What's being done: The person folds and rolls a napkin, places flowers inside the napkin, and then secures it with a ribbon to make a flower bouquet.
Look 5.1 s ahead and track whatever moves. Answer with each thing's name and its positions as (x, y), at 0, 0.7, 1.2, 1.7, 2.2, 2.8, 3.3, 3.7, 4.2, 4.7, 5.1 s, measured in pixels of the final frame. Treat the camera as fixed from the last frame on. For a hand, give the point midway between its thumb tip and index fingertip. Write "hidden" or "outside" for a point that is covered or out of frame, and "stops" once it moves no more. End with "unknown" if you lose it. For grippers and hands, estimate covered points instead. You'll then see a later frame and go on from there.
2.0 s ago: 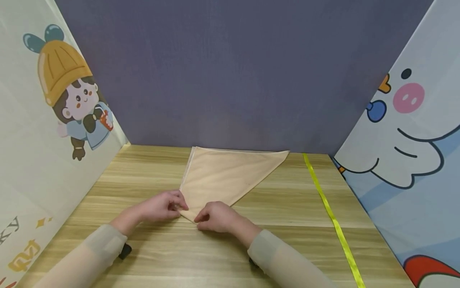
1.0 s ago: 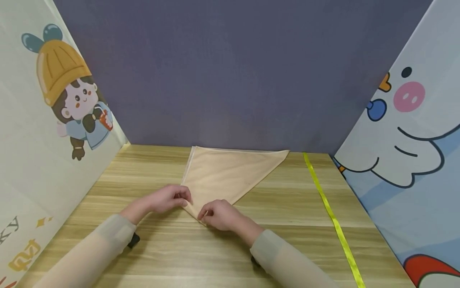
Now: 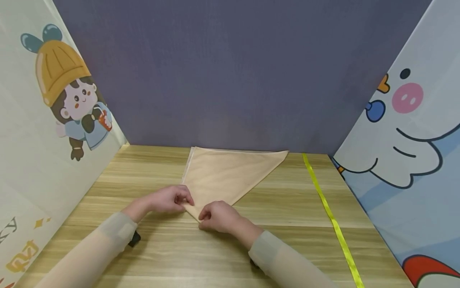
peach cloth napkin: (218, 177) (219, 176) (219, 177) (219, 176) (219, 176) (219, 180) (217, 186) stops
left hand: (189, 210) (193, 205) (196, 200) (198, 201) (194, 205) (196, 212) (198, 221) (199, 218) (200, 217) (199, 221) (199, 221)
right hand: (201, 226) (205, 219) (207, 220) (207, 221) (205, 224) (211, 229) (215, 237) stops

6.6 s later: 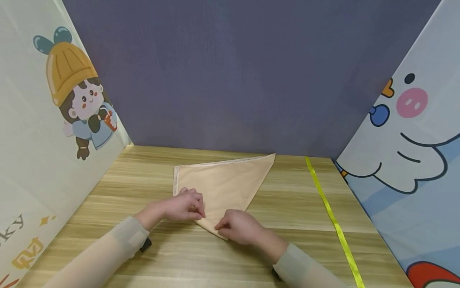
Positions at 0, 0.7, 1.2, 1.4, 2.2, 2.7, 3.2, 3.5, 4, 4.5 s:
left hand: (202, 221) (201, 223) (203, 218) (203, 217) (203, 220) (206, 229) (212, 234) (214, 228) (213, 227) (211, 233)
right hand: (219, 234) (219, 237) (223, 231) (224, 229) (223, 233) (227, 243) (234, 244) (238, 238) (239, 238) (239, 242)

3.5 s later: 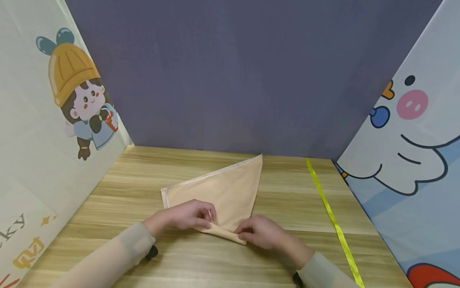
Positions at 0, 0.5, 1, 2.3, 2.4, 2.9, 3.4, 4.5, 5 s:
right hand: (238, 239) (239, 239) (240, 243) (246, 231) (246, 231) (246, 239) stops

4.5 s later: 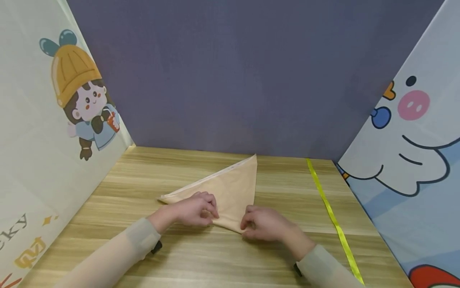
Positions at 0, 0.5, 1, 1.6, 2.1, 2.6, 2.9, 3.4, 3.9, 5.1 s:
left hand: (216, 223) (217, 226) (218, 225) (218, 217) (218, 221) (216, 221) (216, 217) (213, 212) (212, 213) (215, 217)
right hand: (245, 235) (248, 237) (250, 232) (251, 221) (250, 226) (250, 226) (251, 222) (251, 216) (250, 217) (238, 220)

